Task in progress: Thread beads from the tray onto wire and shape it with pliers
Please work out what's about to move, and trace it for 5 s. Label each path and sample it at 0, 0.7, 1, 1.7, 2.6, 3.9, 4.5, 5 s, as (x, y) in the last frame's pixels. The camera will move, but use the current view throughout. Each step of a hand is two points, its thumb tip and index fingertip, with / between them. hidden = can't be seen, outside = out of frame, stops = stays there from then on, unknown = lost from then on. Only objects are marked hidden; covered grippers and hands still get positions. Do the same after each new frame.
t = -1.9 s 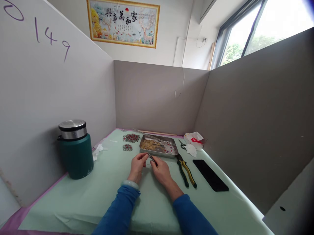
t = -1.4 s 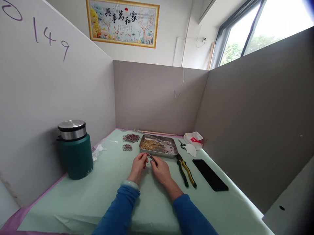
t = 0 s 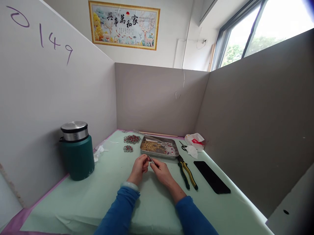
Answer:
small black-handled pliers: (153, 161) (153, 162) (154, 164) (156, 166) (154, 169) (154, 168) (155, 158) (155, 160)

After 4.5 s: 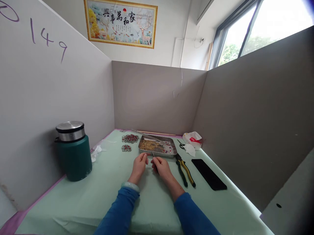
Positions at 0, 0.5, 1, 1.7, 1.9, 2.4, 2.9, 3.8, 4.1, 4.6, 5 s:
left hand: (148, 154)/(150, 155) (148, 153)/(147, 158) (150, 153)/(149, 157) (149, 153)/(148, 159) (149, 154)/(148, 159) (149, 154)/(148, 159) (149, 156)/(146, 162) (148, 155)/(149, 154) stops

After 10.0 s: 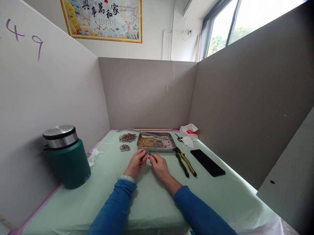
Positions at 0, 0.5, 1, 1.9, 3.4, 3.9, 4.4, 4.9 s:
left hand: (147, 151)/(145, 155) (145, 152)/(143, 153) (147, 150)/(146, 151) (148, 150)/(146, 151) (144, 148)/(147, 149) stops
right hand: (151, 156)/(150, 162) (150, 158)/(150, 159) (151, 157)/(150, 158) (151, 156)/(149, 161) (158, 150)/(152, 154) (156, 150)/(151, 155) (151, 156)/(149, 162) (152, 155)/(150, 161)

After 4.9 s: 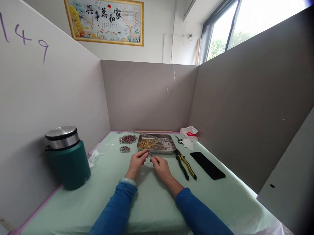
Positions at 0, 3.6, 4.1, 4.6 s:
small black-handled pliers: (152, 156) (168, 165) stops
beaded wire piece: (148, 151) (144, 165) hidden hidden
right hand: (152, 157)/(150, 163) (151, 164)/(152, 165) (152, 161)/(151, 162) (153, 160)/(151, 161)

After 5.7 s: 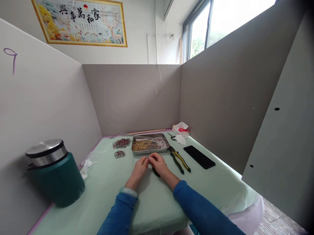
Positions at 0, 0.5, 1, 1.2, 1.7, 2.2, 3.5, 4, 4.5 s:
small black-handled pliers: (155, 170) (155, 170) (152, 162) (160, 155) (153, 158) (150, 159) (148, 160) stops
beaded wire piece: (148, 159) (149, 157) (146, 159) (145, 158) (145, 157) (144, 156) (141, 156) stops
left hand: (149, 159)/(148, 164) (148, 158)/(148, 160) (145, 157)/(146, 159) (145, 156)/(146, 158) (145, 157)/(144, 158) (145, 156)/(143, 157) (142, 156)/(141, 159) stops
right hand: (149, 158)/(150, 159) (152, 155)/(152, 157) (153, 162)/(153, 162) (161, 148)/(156, 152) (151, 154)/(149, 159) (150, 160)/(148, 163) stops

